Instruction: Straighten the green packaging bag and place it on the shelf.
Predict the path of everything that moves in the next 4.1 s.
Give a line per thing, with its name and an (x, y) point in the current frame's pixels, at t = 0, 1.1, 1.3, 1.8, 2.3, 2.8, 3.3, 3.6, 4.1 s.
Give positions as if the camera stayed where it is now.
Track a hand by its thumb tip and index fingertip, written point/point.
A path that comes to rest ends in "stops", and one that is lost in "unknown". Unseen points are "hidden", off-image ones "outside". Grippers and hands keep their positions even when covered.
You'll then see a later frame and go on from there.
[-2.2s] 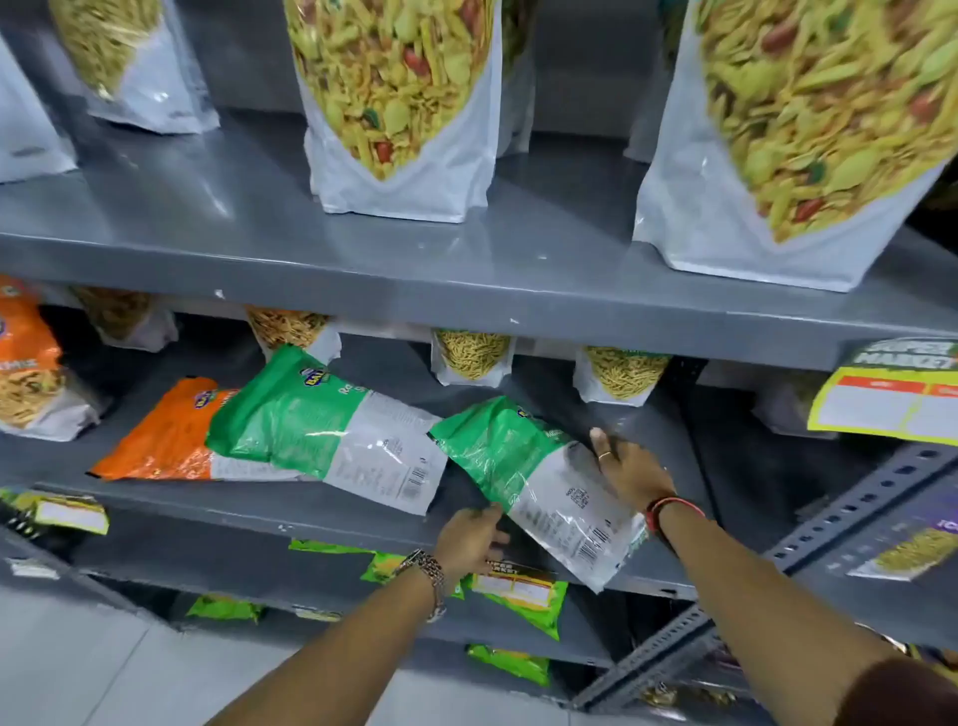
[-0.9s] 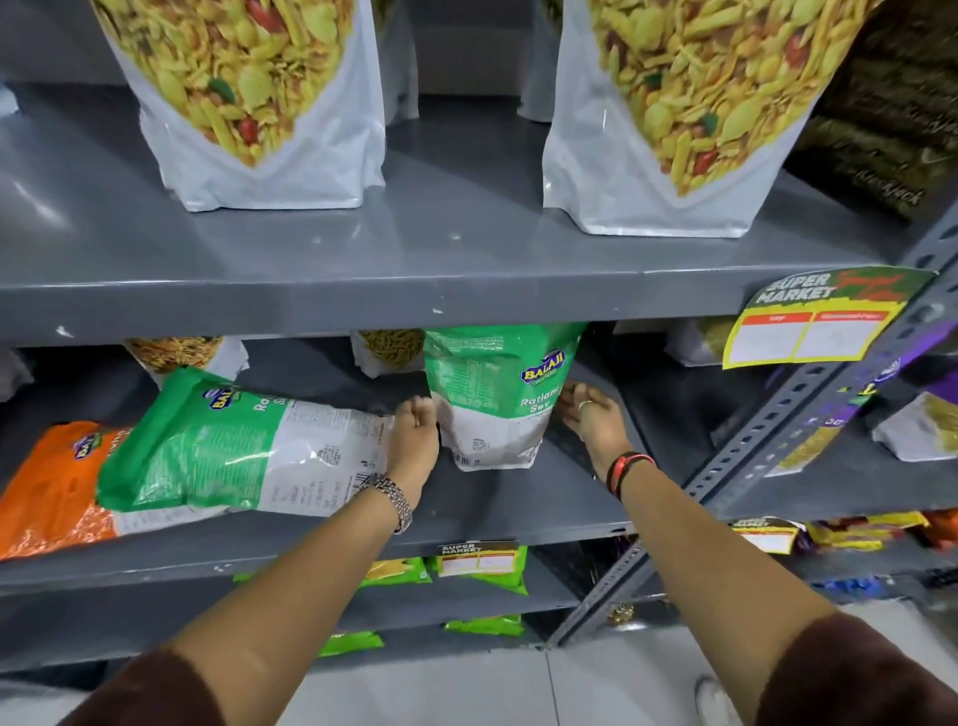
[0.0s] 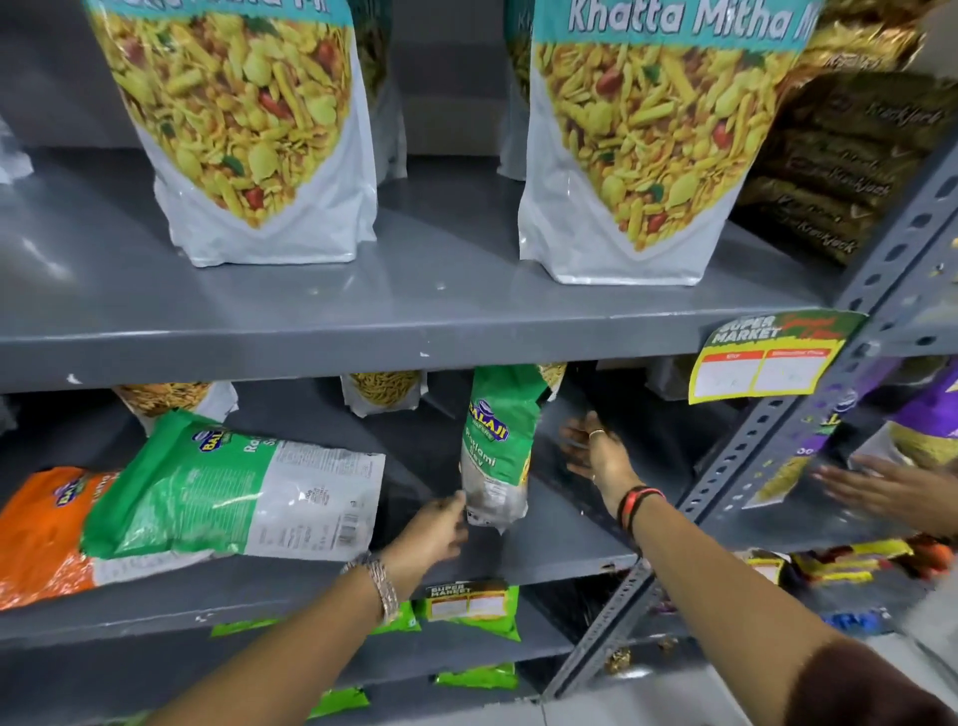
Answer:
green Balaji Ratlami Sev bag: (501, 442) (516, 421) (528, 430) stops
green Balaji Ratlami Sev bag: (239, 494) (239, 494) (239, 494) (257, 492) (281, 446) (315, 447) (323, 464) (326, 460) (324, 445)
left hand: (465, 492)/(474, 495) (420, 520)/(437, 507) (351, 551)/(381, 554) (259, 532)/(266, 558) (225, 463)/(206, 483) (292, 477)/(303, 494) (297, 438)/(332, 457) (292, 507)/(326, 522) (264, 452)/(300, 459)
right hand: (586, 414)/(559, 427) (515, 495)/(494, 497) (448, 475)/(426, 479) (290, 425)/(308, 433) (388, 433)/(363, 426) (401, 431)/(385, 456) (369, 486)/(349, 516) (397, 416)/(391, 427) (402, 450)/(397, 460)

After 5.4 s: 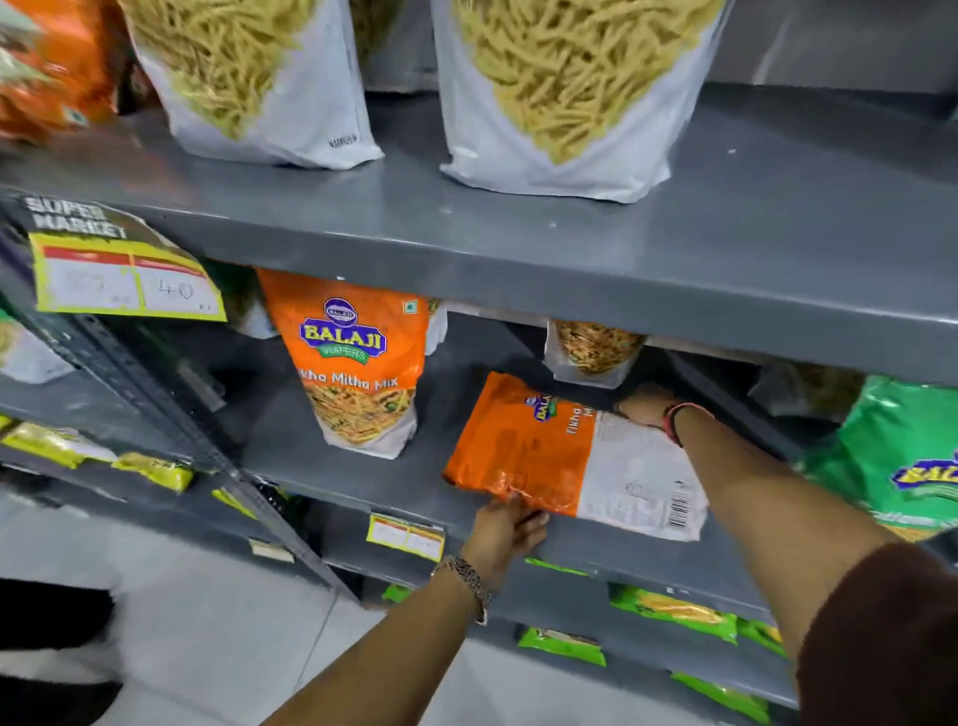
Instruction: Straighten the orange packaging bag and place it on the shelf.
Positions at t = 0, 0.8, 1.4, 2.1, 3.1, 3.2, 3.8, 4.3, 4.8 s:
orange Balaji Tikha Mitha bag: (576, 461) (593, 408) (601, 430) (599, 421) (633, 411) stops
orange Balaji Tikha Mitha bag: (352, 359) (352, 359) (352, 359) (352, 359) (352, 359) (352, 359) (384, 362) (362, 351) (362, 351)
left hand: (519, 493)/(535, 499) (509, 360)/(508, 359) (568, 406)/(580, 437) (551, 457)/(563, 470) (362, 464)/(362, 468) (342, 453)/(326, 447) (355, 422)/(348, 386) (332, 449)/(321, 423) (530, 496)/(522, 456)
right hand: (610, 399)/(617, 393) (661, 432)/(648, 440) (622, 466)/(591, 515) (678, 363)/(608, 381) (537, 473)/(516, 467) (485, 454)/(476, 449) (366, 422)/(408, 396) (435, 439)/(446, 435) (650, 513)/(663, 504)

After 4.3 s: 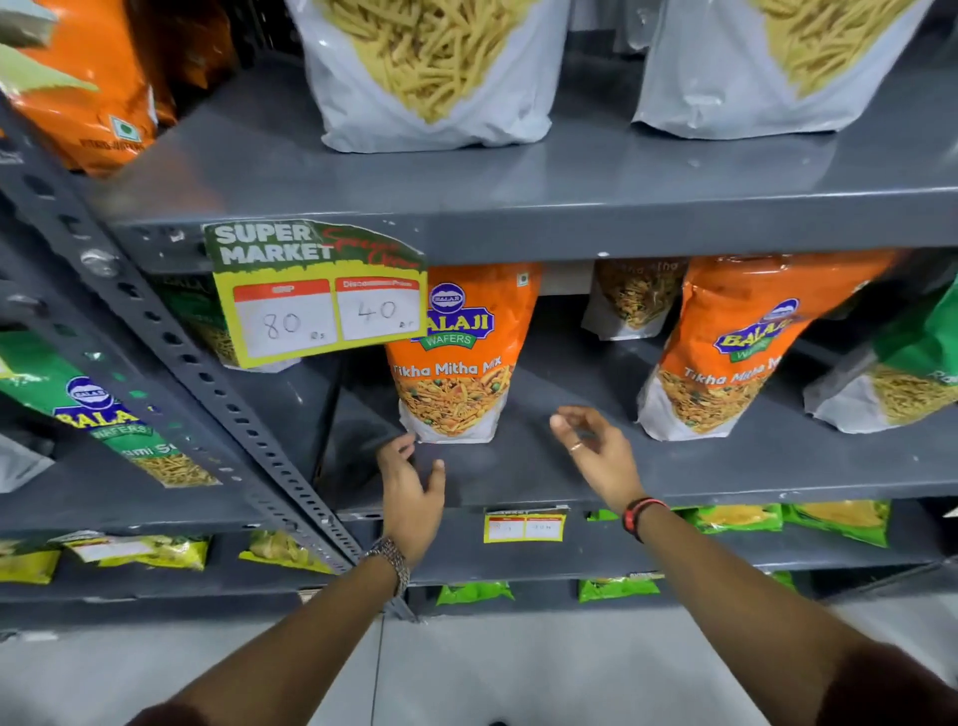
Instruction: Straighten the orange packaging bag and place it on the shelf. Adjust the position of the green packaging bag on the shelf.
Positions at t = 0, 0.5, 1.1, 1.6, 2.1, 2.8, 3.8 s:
green Balaji Ratlami Sev bag: (895, 367) (895, 367) (895, 367) (895, 367) (895, 367) (921, 334) (913, 339)
orange Balaji Tikha Mitha bag: (741, 344) (741, 344) (717, 344) (697, 350) stops
left hand: (438, 463)/(412, 440) (658, 449)/(629, 416) (695, 414)/(642, 379) (669, 468)/(629, 441) (878, 455)/(813, 394) outside/(898, 345) outside
right hand: (553, 421)/(555, 415) (761, 433)/(766, 423) (710, 427)/(724, 383) (771, 443)/(777, 415) (943, 429)/outside outside outside

